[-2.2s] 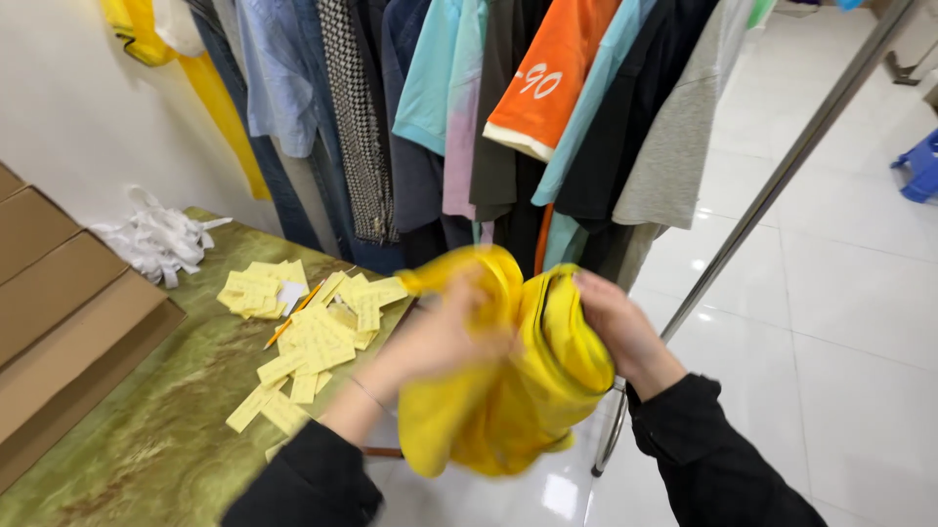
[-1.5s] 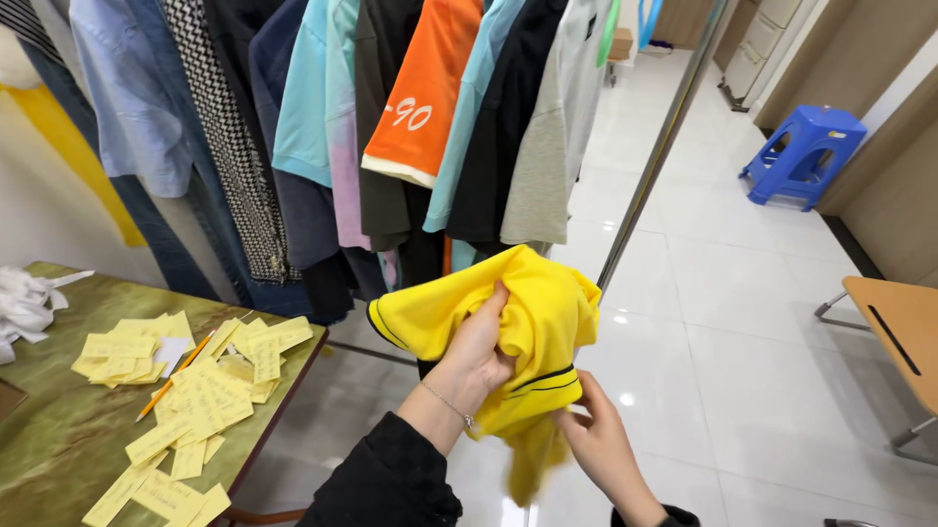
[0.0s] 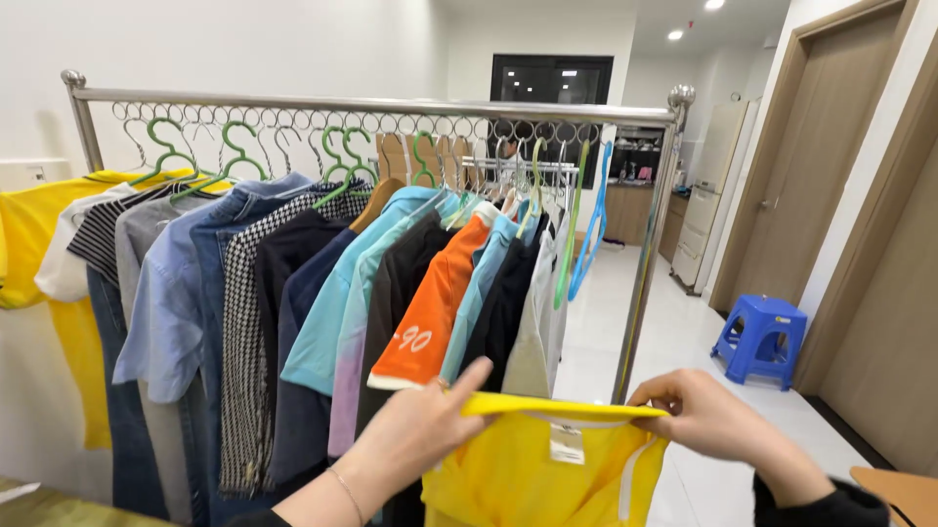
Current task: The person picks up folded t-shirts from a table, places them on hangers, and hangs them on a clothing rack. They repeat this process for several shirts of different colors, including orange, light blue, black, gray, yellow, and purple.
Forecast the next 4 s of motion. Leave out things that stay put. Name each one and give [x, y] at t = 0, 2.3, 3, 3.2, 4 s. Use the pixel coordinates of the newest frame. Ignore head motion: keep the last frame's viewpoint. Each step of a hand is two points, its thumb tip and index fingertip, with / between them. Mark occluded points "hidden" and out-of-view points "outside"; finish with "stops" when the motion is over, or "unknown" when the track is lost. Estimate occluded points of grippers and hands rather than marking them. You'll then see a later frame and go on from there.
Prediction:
yellow polo shirt: [542, 465] [434, 523] outside outside outside
green plastic hanger: [569, 242] outside outside outside [558, 523]
left hand: [462, 422]/[484, 417] outside/[576, 512] [516, 503]/[487, 501] outside/[476, 526] outside/[462, 516]
right hand: [648, 417]/[626, 423] outside outside outside outside

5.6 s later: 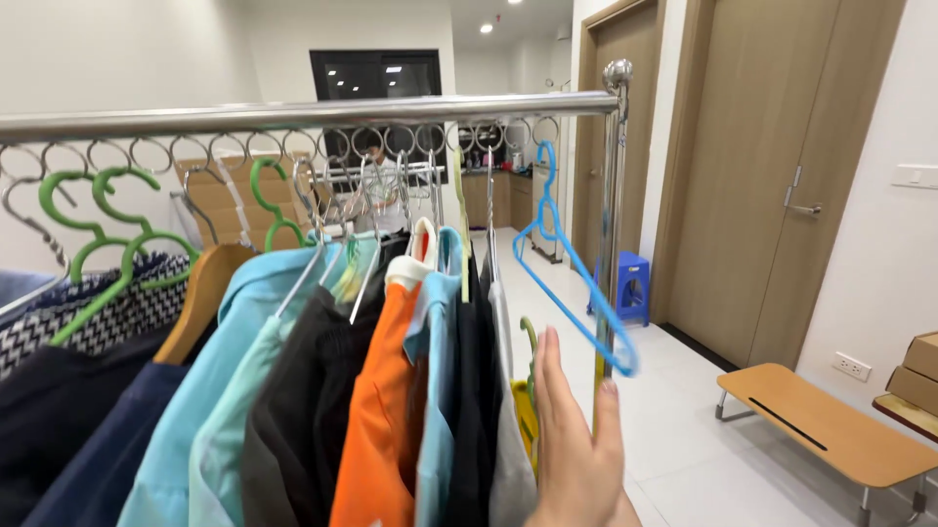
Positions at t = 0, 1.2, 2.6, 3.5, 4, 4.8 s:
yellow polo shirt: [525, 425] [558, 377] hidden hidden hidden hidden
green plastic hanger: [531, 359] [521, 216] stops
left hand: [606, 388]/[550, 334] [608, 487]/[590, 434] unknown
right hand: [560, 499]/[574, 493] [581, 425]/[566, 387] unknown

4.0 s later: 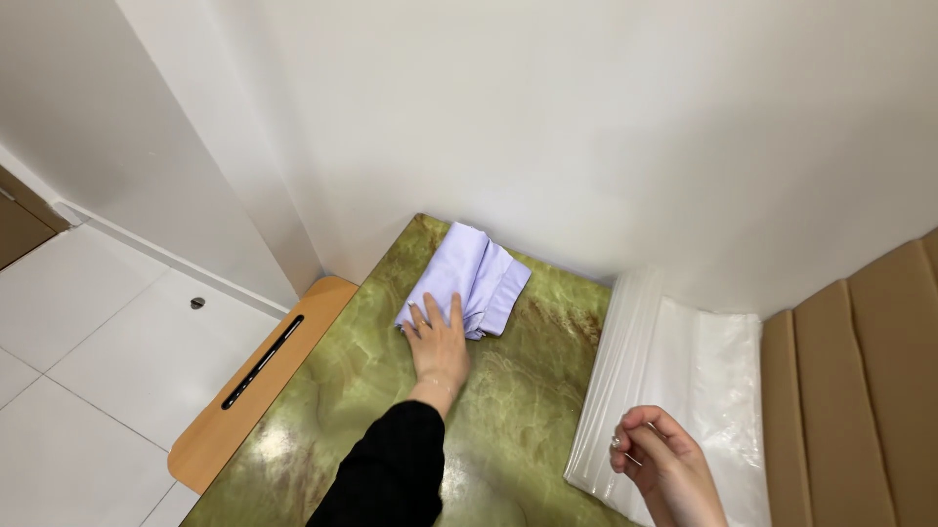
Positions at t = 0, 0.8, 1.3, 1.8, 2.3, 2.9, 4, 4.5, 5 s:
lavender shorts: [466, 283] outside outside hidden hidden hidden hidden hidden hidden
left hand: [456, 346]/[454, 295] outside outside unknown
right hand: [629, 426]/[629, 430] outside outside unknown

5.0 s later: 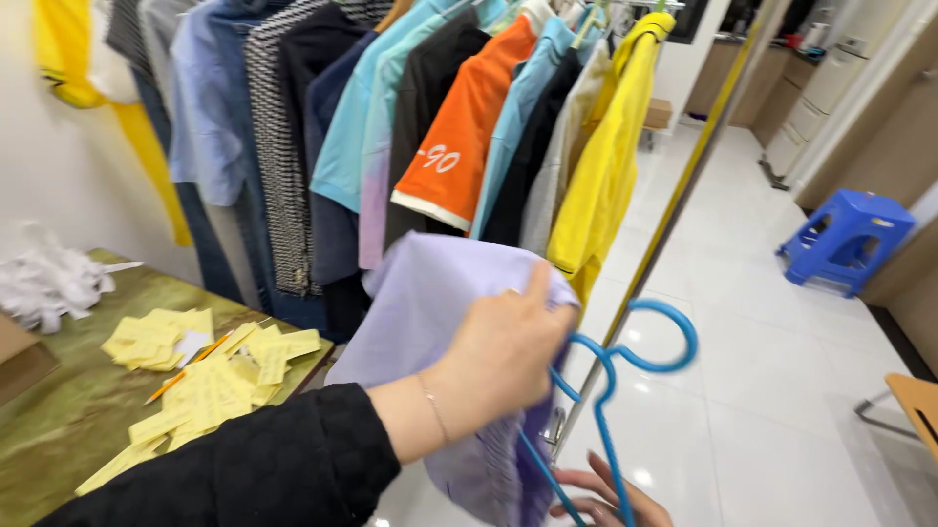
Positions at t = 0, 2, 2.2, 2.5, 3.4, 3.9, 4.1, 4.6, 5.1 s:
lavender shorts: [454, 366] [693, 440] [688, 390] [695, 219] [661, 97] [648, 135] stops
blue plastic hanger: [594, 403] hidden [743, 343] [731, 80] outside outside outside hidden hidden
left hand: [531, 352]/[550, 330] [600, 357]/[584, 319] [632, 313]/[612, 286] [667, 169]/[653, 168] [637, 173]/[640, 158] [576, 206]/[590, 203] [498, 263]/[513, 257] outside outside

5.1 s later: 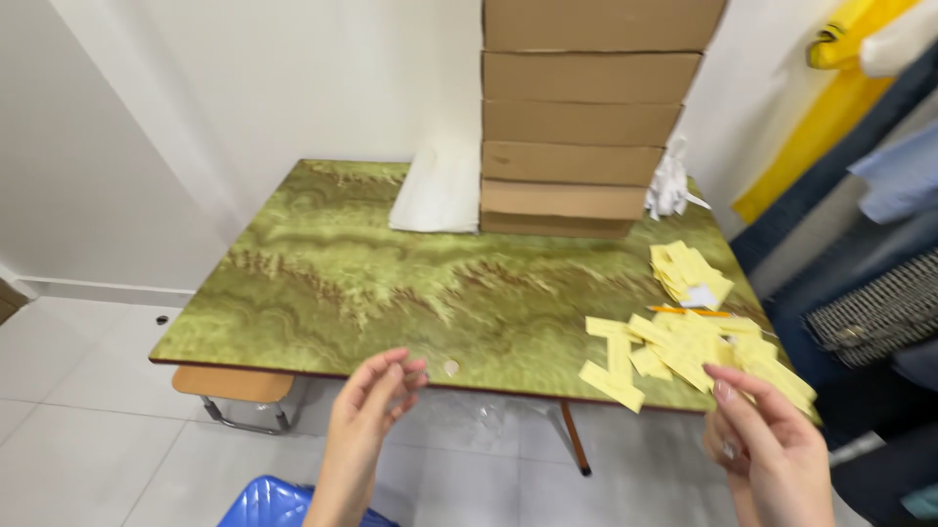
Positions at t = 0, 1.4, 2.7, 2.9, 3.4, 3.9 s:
left hand: [399, 372]/[410, 357] [325, 205]/[331, 205] [415, 264]/[423, 258] [427, 273]/[435, 268] [483, 283]/[495, 282] [629, 294]/[648, 312]
right hand: [723, 395]/[710, 369] [521, 161]/[515, 160] [613, 231]/[605, 222] [629, 256]/[622, 249] [680, 366]/[671, 356] outside

